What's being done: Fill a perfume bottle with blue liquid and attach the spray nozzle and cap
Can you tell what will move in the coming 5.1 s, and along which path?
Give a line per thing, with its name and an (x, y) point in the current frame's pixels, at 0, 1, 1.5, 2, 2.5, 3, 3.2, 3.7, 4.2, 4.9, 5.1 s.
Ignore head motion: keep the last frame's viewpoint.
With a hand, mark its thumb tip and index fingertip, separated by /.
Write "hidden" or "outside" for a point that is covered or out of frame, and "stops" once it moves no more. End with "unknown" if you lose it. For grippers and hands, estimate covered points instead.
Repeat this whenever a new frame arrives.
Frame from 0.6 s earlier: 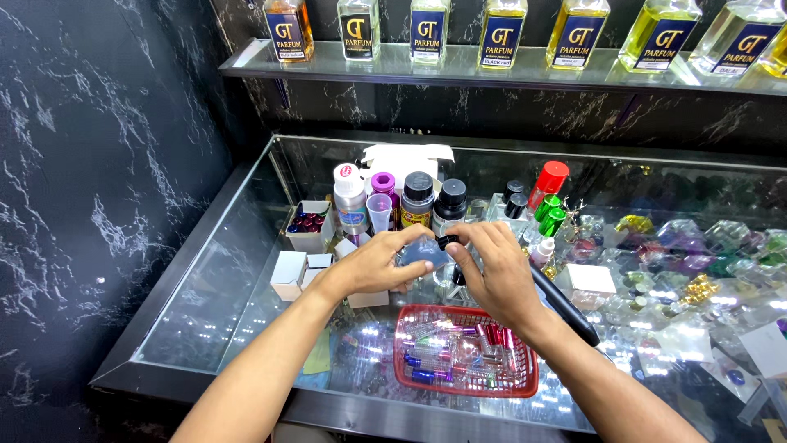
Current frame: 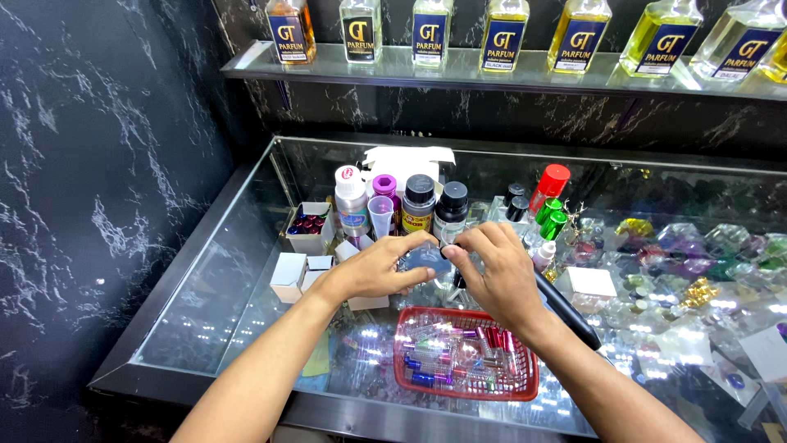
right hand: (448, 249)/(455, 246) (445, 249)/(453, 250) (449, 252)/(444, 242) (448, 247)/(458, 257) (447, 249)/(457, 255) (452, 252)/(440, 239) (448, 252)/(446, 244) (446, 248)/(454, 254) (459, 256)/(461, 253) (467, 244)/(475, 241) (458, 262)/(465, 262)

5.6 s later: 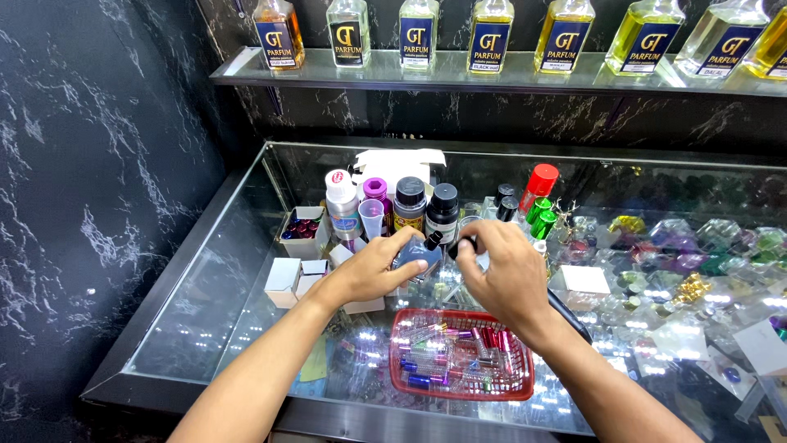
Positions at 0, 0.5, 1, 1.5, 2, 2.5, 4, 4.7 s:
black perfume cap: (461, 247) (445, 241) (442, 247) (445, 244) (445, 245) (443, 245) (445, 242) (438, 251)
left hand: (421, 265)/(428, 249) (428, 268)/(431, 248) (429, 269)/(433, 247) (429, 268)/(432, 249) (429, 268)/(435, 248) (433, 273)/(437, 245) stops
right hand: (464, 244)/(459, 237) (454, 247)/(447, 225) (448, 243)/(467, 253) (454, 249)/(449, 231) (451, 246)/(446, 233) (440, 250)/(444, 235) (438, 259)/(441, 226) (430, 264)/(432, 232)

